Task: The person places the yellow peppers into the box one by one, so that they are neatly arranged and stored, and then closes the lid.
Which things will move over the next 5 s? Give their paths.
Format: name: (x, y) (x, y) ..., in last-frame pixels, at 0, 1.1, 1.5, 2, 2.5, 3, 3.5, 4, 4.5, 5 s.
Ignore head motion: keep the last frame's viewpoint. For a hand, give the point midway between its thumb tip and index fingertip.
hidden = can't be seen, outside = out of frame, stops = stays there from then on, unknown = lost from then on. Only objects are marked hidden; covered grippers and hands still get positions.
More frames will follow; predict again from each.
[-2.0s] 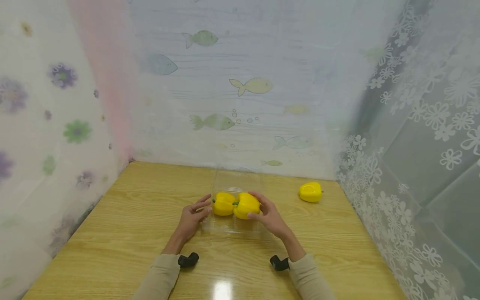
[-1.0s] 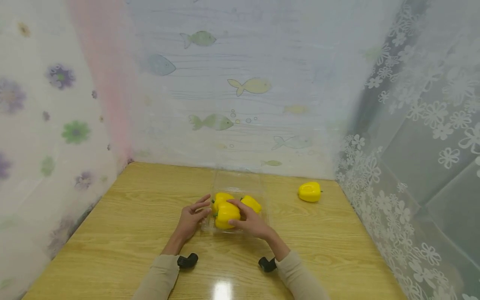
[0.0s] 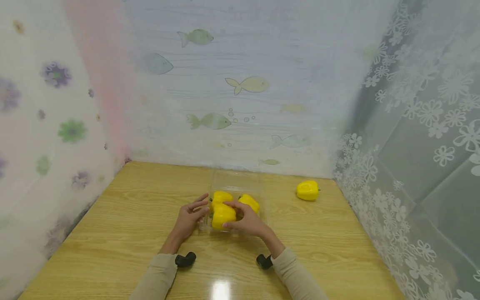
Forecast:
right hand: (220, 213) (221, 213) (221, 214) (221, 214) (222, 213) (236, 207) (259, 195) (283, 194) (298, 197) (307, 194)

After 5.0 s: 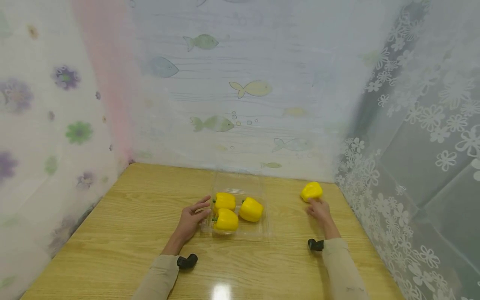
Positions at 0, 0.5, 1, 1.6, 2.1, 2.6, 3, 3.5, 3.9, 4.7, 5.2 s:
yellow bell pepper: (312, 193) (312, 191) (311, 190) (294, 194) (289, 195) (288, 195) (292, 192) (292, 189) (290, 190) (283, 194) (280, 196)
right hand: (310, 197) (312, 192) (312, 190) (299, 195) (292, 195) (291, 193) (293, 190) (291, 188) (289, 189) (283, 193) (280, 195)

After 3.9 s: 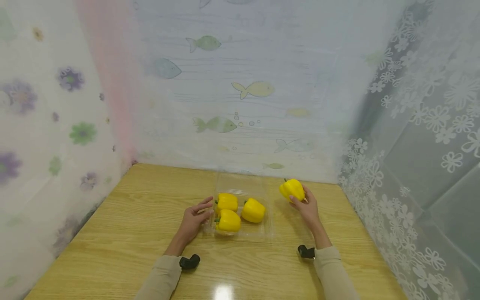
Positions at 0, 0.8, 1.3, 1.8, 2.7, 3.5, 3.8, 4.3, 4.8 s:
yellow bell pepper: (293, 191) (286, 195) (283, 197) (279, 197) (274, 203) (263, 211) (257, 216) stops
right hand: (292, 190) (285, 194) (283, 196) (280, 197) (275, 201) (264, 209) (258, 213) (255, 212) (253, 215)

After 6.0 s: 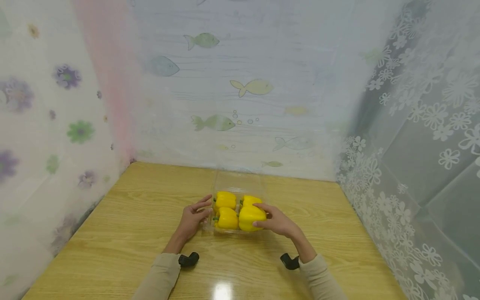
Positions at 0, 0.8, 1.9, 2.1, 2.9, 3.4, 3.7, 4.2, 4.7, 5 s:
right hand: (251, 214) (252, 211) (255, 216) (255, 216) (259, 214) (266, 207) (270, 206) (276, 206) (276, 205) (270, 199)

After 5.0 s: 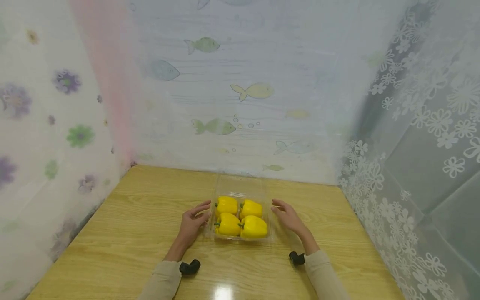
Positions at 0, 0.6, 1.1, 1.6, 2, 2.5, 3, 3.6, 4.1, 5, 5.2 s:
clear plastic box with hinged lid: (241, 212) (241, 212) (241, 212) (241, 212) (241, 211) (242, 205) (242, 201) (243, 201) (242, 202) stops
right hand: (271, 203) (265, 196) (264, 195) (265, 192) (263, 191) (263, 186) (264, 181) (264, 179) (265, 178) (267, 182) (266, 183)

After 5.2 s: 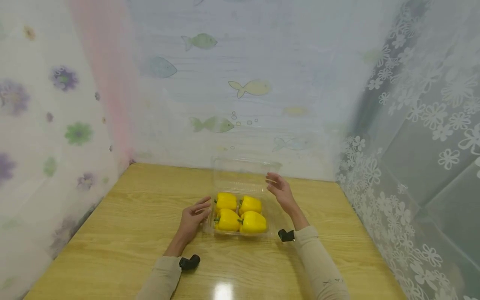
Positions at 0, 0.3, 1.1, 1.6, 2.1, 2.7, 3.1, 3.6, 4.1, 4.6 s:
clear plastic box with hinged lid: (242, 201) (242, 203) (241, 207) (240, 210) stops
left hand: (209, 207) (209, 207) (209, 207) (206, 205) (204, 210) (205, 216) stops
right hand: (265, 180) (266, 182) (269, 188) (269, 195) (269, 208) (268, 219) (267, 220) stops

